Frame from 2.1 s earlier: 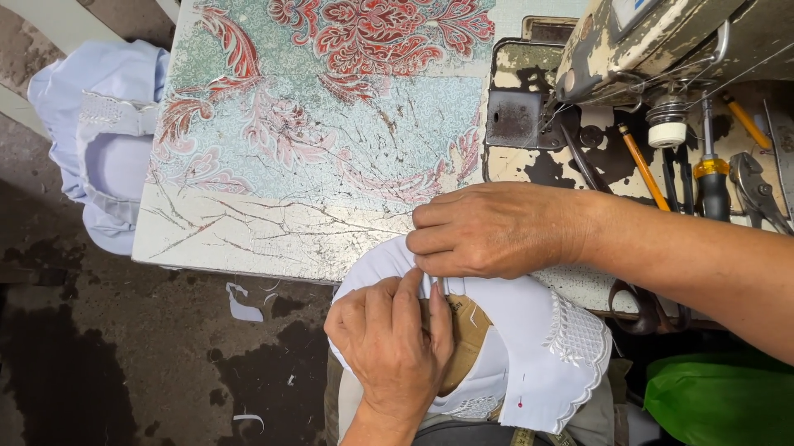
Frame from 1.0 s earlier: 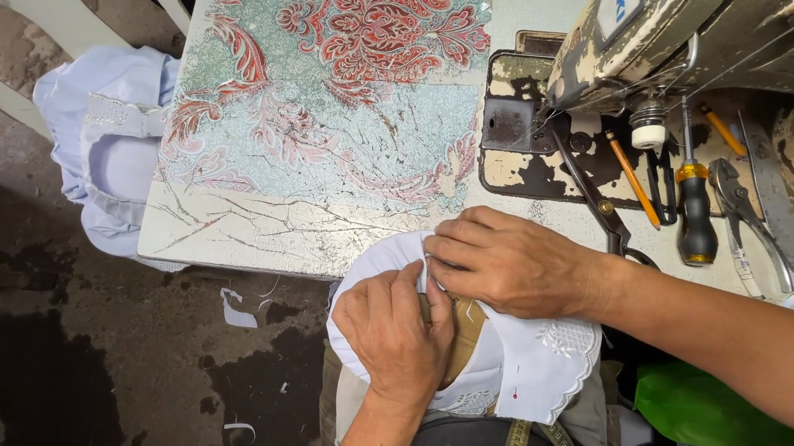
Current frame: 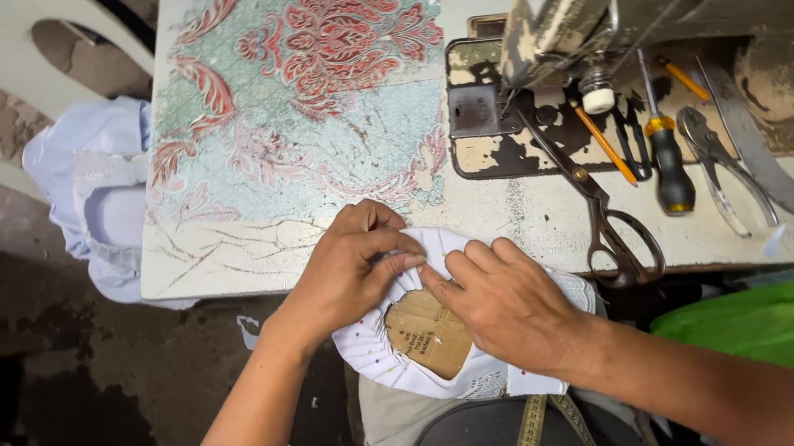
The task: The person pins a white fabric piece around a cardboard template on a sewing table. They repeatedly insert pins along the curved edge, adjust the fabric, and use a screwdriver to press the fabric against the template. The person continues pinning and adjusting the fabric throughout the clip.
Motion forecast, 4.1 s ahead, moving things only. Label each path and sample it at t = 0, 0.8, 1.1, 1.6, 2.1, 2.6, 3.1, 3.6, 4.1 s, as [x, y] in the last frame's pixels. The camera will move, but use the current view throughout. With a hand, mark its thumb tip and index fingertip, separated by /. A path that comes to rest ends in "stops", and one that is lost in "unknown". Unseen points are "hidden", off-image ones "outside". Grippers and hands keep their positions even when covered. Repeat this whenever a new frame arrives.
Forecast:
white fabric pinned around cardboard template: [447, 317] [456, 311] [453, 312] [454, 314] [450, 319] [447, 318] [446, 324] [458, 336] [475, 345]
left hand: [416, 258]/[422, 253] [414, 260]/[418, 257] [418, 260]/[416, 262] [418, 259]/[414, 261] [415, 268]/[403, 271] [413, 266]/[402, 269] [404, 273]/[401, 244] [421, 274]/[415, 258] [456, 277]/[449, 263]
right hand: [463, 282]/[424, 265] [425, 285]/[427, 292] [422, 282]/[422, 296] [413, 284]/[427, 297] [412, 286]/[419, 299] [408, 291]/[415, 300] [409, 293]/[418, 320] [437, 302]/[435, 313] [467, 287]/[469, 231]

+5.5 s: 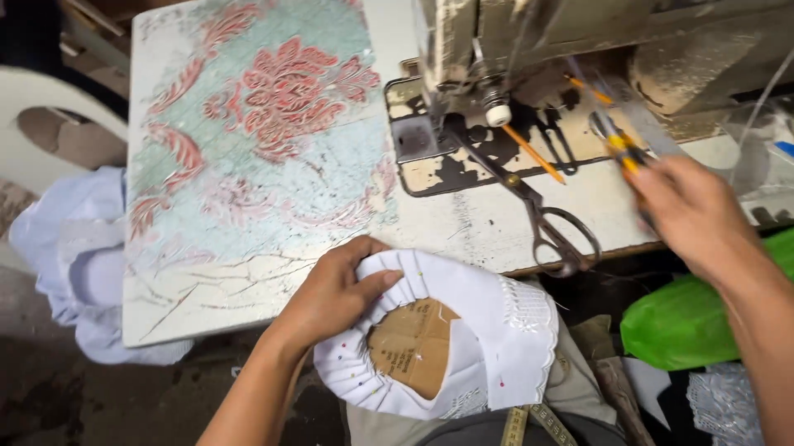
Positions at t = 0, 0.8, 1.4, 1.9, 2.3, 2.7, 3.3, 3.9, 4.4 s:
screwdriver with black and yellow handle: [627, 155] [552, 381] [541, 390] [545, 373] [546, 374] [554, 362] [556, 354] [643, 267] [579, 179]
left hand: [398, 275]/[396, 267] [396, 274]/[393, 270] [395, 276]/[393, 272] [393, 278]/[389, 271] [394, 284]/[391, 271] [396, 290]/[390, 278] [397, 293]/[390, 276] [400, 291]/[391, 271] [404, 289]/[392, 269]
right hand: [638, 173]/[633, 197] [593, 412]/[554, 361] [580, 404]/[538, 376] [582, 380]/[539, 356] [582, 388]/[541, 359] [592, 372]/[549, 343] [592, 357]/[547, 343] [681, 288]/[649, 251] [583, 203]/[585, 164]

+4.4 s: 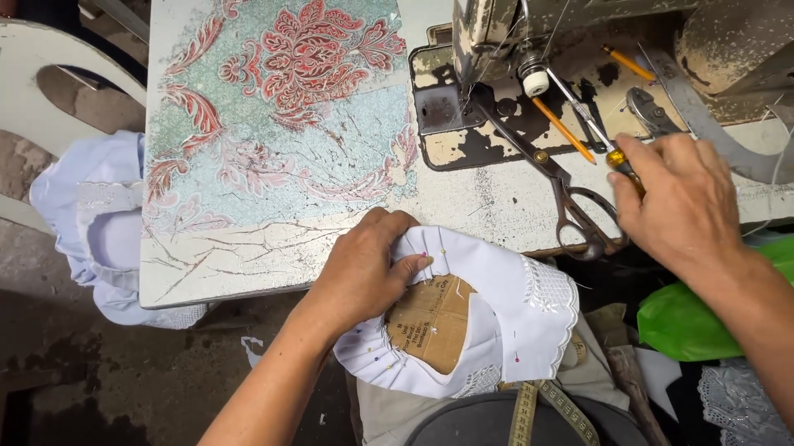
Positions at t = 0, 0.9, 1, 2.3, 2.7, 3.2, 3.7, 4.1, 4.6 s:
white fabric pinned around cardboard template: [457, 312] [454, 306] [456, 303] [436, 300] [438, 289] [447, 289] [436, 288] [433, 293] [427, 291]
left hand: [424, 261]/[412, 240] [430, 246]/[407, 211] [430, 244]/[405, 212] [430, 258]/[408, 193] [417, 251]/[393, 190] [415, 257]/[402, 207] [412, 249]/[408, 209] [412, 250]/[410, 213] [417, 254]/[417, 213]
right hand: [616, 182]/[622, 140] [449, 264]/[447, 214] [450, 261]/[450, 213] [445, 261]/[465, 211] [440, 253]/[448, 223] [454, 253]/[463, 235] [427, 247]/[434, 237] [425, 238]/[431, 237] [426, 233]/[428, 234]

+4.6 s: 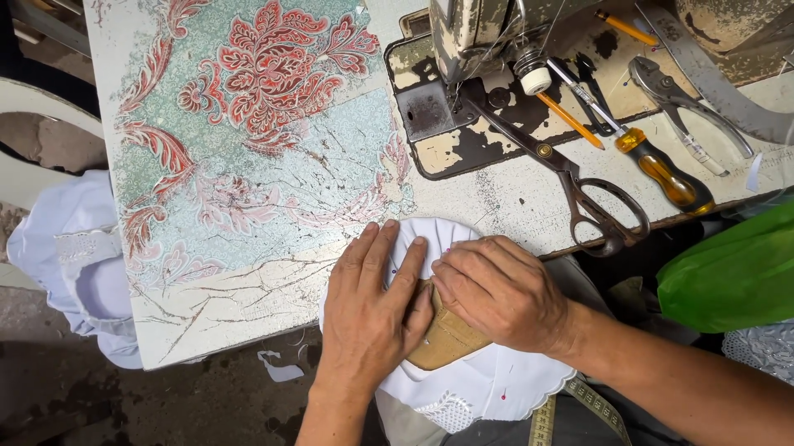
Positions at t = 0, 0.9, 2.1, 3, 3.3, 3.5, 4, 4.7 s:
white fabric pinned around cardboard template: [447, 328] [455, 317] [443, 284] [435, 281] [431, 282] [431, 282] [432, 285] [428, 288]
left hand: [428, 283]/[422, 242] [428, 260]/[415, 235] [421, 240]/[417, 234] [424, 255]/[420, 243] [416, 255]/[418, 245] [420, 256]/[420, 243] [436, 257]/[421, 240] [430, 259]/[421, 249]
right hand: [437, 267]/[439, 267] [453, 228]/[435, 223] [425, 223]/[446, 218] [424, 224]/[433, 226] [418, 221]/[427, 229] [416, 227]/[442, 228] [418, 226]/[447, 231] [417, 238]/[453, 241]

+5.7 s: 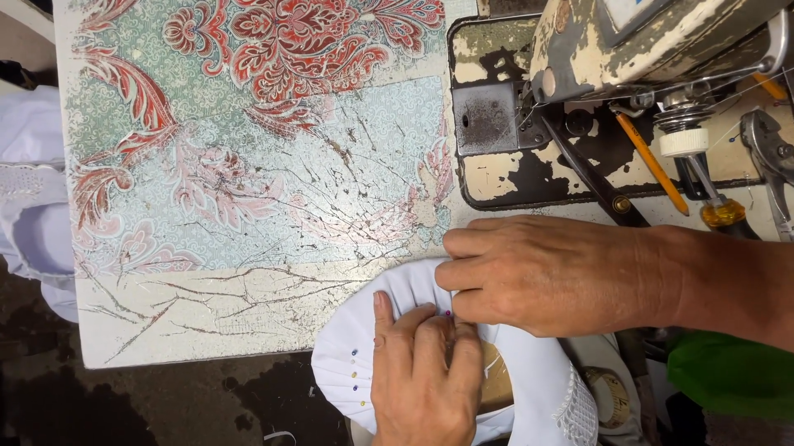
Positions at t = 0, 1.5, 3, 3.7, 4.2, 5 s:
white fabric pinned around cardboard template: [462, 362] [467, 401] outside outside outside [503, 431]
left hand: [464, 318]/[463, 325] [456, 297]/[446, 289] [404, 432]/[403, 437] [396, 426]/[398, 432] [389, 423]/[392, 428] [405, 412]/[399, 407]
right hand: [468, 292]/[495, 315] [456, 332]/[458, 271] outside outside outside [426, 423]/[430, 427]

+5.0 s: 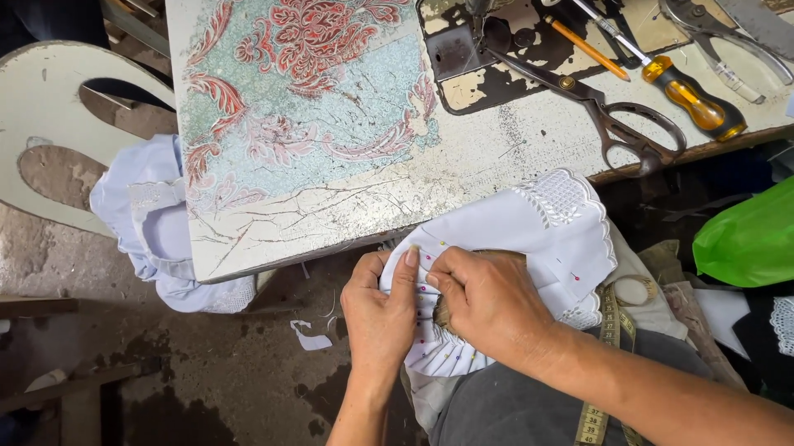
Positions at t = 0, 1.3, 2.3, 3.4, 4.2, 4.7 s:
white fabric pinned around cardboard template: [496, 270] [487, 251] [495, 263] [487, 265] [489, 266] [495, 270]
screwdriver with black and yellow handle: [655, 68] [655, 68] [633, 242] [581, 261] [585, 274] [589, 281]
left hand: [411, 253]/[412, 265] [419, 264]/[403, 281] [438, 239]/[418, 252] [434, 250]/[419, 245] [435, 254]/[421, 256] [434, 250]/[419, 244]
right hand: [435, 276]/[440, 282] [455, 251]/[462, 259] [682, 258]/[632, 217] [590, 265]/[561, 245] [593, 286]/[562, 257] [620, 294]/[576, 271]

